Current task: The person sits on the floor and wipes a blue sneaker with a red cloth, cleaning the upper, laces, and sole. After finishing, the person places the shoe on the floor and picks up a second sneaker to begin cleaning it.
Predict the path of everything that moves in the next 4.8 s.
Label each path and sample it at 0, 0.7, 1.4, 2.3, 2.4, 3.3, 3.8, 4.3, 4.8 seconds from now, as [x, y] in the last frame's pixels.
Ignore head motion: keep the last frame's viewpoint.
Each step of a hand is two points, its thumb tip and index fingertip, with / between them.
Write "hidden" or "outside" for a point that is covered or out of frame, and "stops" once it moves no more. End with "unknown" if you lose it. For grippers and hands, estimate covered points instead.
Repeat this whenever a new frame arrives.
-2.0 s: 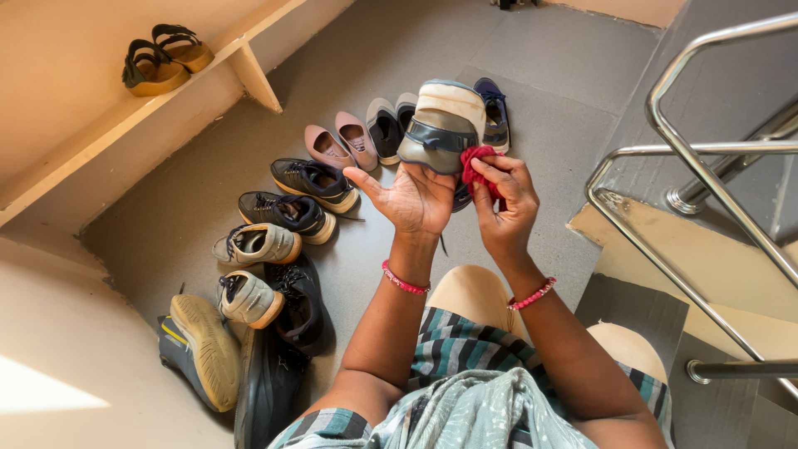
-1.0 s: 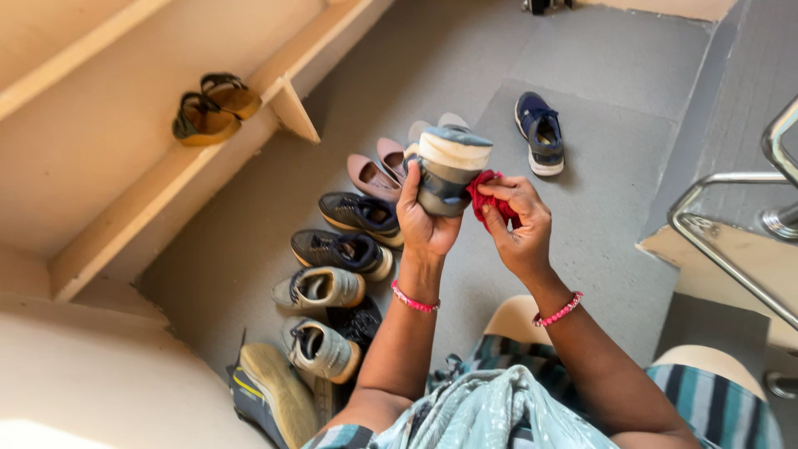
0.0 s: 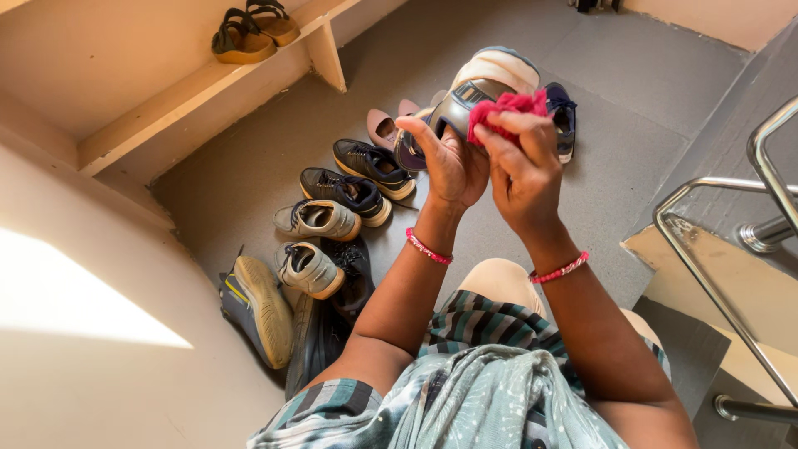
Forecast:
blue and grey sneaker with white sole: [471, 105] [447, 112] [440, 110] [440, 117] [438, 120] [443, 116] [437, 109] [437, 107] [429, 106]
red cloth: [505, 114] [486, 121] [486, 146] [470, 148] [473, 153] [468, 153] [457, 143] [459, 133] [457, 132]
left hand: [401, 126]/[483, 92] [377, 138]/[458, 92] [349, 146]/[415, 94] [347, 153]/[414, 96] [346, 153]/[412, 98] [345, 146]/[425, 110] [342, 143]/[420, 104] [343, 142]/[430, 99] [331, 140]/[422, 98]
right hand: [493, 138]/[485, 121] [474, 147]/[469, 131] [470, 159]/[466, 151] [455, 170]/[448, 157] [457, 171]/[450, 159] [450, 173]/[439, 157] [444, 167]/[435, 154] [448, 157]/[439, 145] [444, 153]/[435, 140]

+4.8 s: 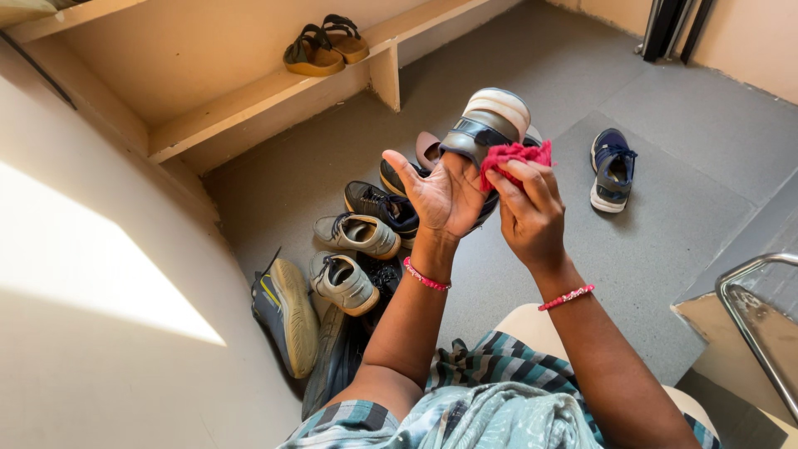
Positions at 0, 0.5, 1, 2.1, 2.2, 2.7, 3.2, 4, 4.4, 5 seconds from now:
blue and grey sneaker with white sole: [486, 131] [490, 131] [484, 139] [484, 140] [496, 135] [489, 138] [485, 141] [485, 142] [483, 146] [481, 150]
red cloth: [514, 161] [517, 168] [516, 175] [522, 176] [510, 163] [520, 168] [522, 176] [520, 177] [515, 178] [517, 193]
left hand: [384, 154]/[481, 123] [387, 157]/[481, 124] [380, 162]/[470, 128] [376, 163]/[468, 125] [382, 164]/[470, 127] [373, 165]/[467, 130] [372, 172]/[466, 131] [373, 175]/[465, 133] [374, 177]/[464, 135] [373, 181]/[460, 135]
right hand: [497, 180]/[490, 167] [495, 186]/[490, 173] [496, 194]/[490, 180] [505, 197]/[498, 185] [496, 194]/[489, 178] [513, 193]/[511, 175] [514, 191]/[516, 172] [511, 196]/[513, 177] [503, 198]/[503, 180] [511, 197]/[514, 177]

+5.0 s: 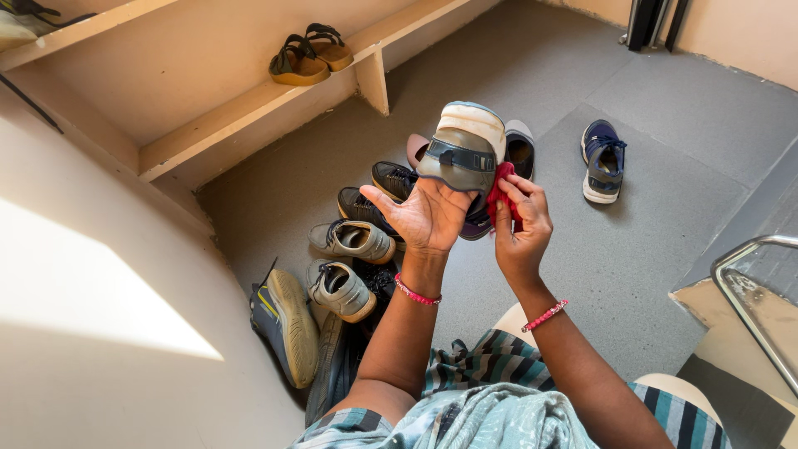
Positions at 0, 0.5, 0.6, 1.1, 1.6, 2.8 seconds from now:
blue and grey sneaker with white sole: [464, 152] [466, 154] [469, 154] [470, 152] [470, 176] [479, 206]
red cloth: [501, 193] [501, 192] [506, 183] [499, 189] [507, 184] [523, 190]
left hand: [360, 188]/[443, 139] [362, 190]/[448, 142] [366, 189]/[452, 140] [369, 192]/[455, 143] [420, 207]/[497, 170] [540, 254]/[538, 244]
right hand: [496, 198]/[498, 178] [498, 200]/[501, 180] [494, 200]/[495, 182] [481, 211]/[477, 195] [477, 216]/[471, 193] [531, 200]/[515, 196]

